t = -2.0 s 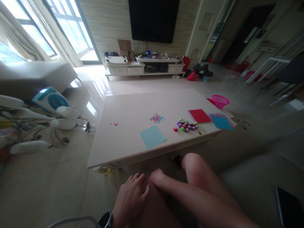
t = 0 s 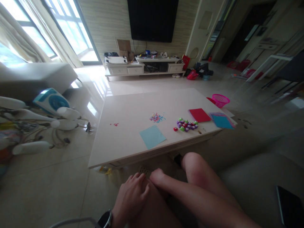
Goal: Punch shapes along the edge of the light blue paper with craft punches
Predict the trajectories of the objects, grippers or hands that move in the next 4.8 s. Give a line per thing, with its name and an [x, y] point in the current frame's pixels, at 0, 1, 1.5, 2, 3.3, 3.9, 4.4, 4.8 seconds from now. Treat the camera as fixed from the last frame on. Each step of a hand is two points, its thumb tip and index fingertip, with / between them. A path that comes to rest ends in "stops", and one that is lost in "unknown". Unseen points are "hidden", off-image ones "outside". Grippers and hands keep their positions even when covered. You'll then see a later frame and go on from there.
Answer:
green craft punch: [182, 129] [182, 129] [182, 129] hidden [180, 130] [173, 136] [169, 137] [168, 138]
left hand: [146, 184]/[146, 183] [147, 184]/[146, 181] [148, 187]/[150, 185] [151, 168]/[149, 173] [159, 148]/[162, 141] [160, 146]/[162, 144] [161, 143]/[163, 146] [162, 143]/[163, 145]
right hand: [152, 181]/[152, 183] [143, 180]/[144, 182] [149, 173]/[150, 176] [179, 134]/[178, 135] [184, 130]/[180, 129] [175, 136]/[174, 135] [170, 137]/[169, 137] [169, 137]/[168, 138]

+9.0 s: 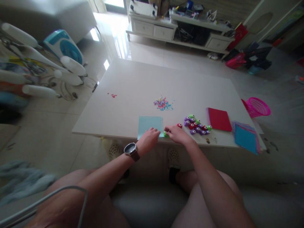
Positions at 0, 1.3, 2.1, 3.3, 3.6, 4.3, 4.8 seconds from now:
green craft punch: [166, 134] [165, 134] [163, 134] [164, 133] [164, 134] [170, 133] [173, 133]
left hand: [156, 137]/[158, 139] [155, 140]/[160, 140] [155, 141]/[162, 135] [157, 139]/[163, 137] [158, 138]/[164, 134] [157, 139]/[161, 134] [153, 138]/[159, 136]
right hand: [166, 133]/[164, 134] [165, 134]/[165, 134] [164, 133]/[164, 132] [163, 134]/[165, 132] [165, 134]/[166, 132] [174, 132]/[171, 132] [177, 132]/[173, 131]

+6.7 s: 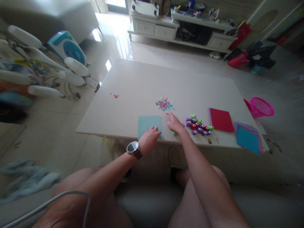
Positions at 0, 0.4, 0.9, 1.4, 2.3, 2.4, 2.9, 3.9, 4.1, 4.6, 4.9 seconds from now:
light blue paper sheet: [151, 127] [151, 128] [151, 127] [151, 128] [157, 127] stops
green craft punch: [175, 134] [175, 134] [175, 134] [175, 133] [155, 126] [150, 126] [148, 125] [123, 110] [116, 102] stops
left hand: [154, 138]/[159, 139] [155, 139]/[160, 139] [155, 139]/[160, 138] [155, 139]/[160, 138] [157, 126]/[156, 125] [148, 124]/[150, 124] [147, 127]/[151, 124] [132, 120]/[133, 116] [137, 122]/[138, 118] [147, 132]/[152, 125] [148, 131]/[151, 125]
right hand: [170, 122]/[165, 114] [171, 122]/[167, 112] [169, 124]/[166, 122] [177, 135]/[171, 130] [161, 130]/[156, 125] [161, 130]/[156, 125] [162, 136]/[157, 133] [161, 136]/[157, 134] [161, 136]/[157, 134] [161, 137]/[158, 134] [171, 131]/[168, 128]

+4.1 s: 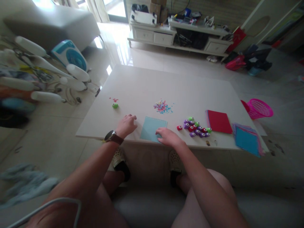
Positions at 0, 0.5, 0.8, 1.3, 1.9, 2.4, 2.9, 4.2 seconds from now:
purple craft punch: [186, 126] [186, 126] [186, 126] hidden hidden [172, 135] [167, 135] [165, 136]
left hand: [135, 125]/[137, 121] [145, 135]/[150, 128] [146, 133]/[149, 127] [146, 132]/[149, 127] [155, 142]/[158, 136] [153, 141]/[158, 137] [155, 140]/[157, 138] [155, 139]/[157, 138]
right hand: [159, 139]/[156, 136] [159, 139]/[156, 136] [169, 134]/[167, 131] [180, 126]/[182, 123] [184, 131]/[183, 130] [174, 134]/[172, 133] [169, 136]/[166, 135] [165, 137]/[164, 137]

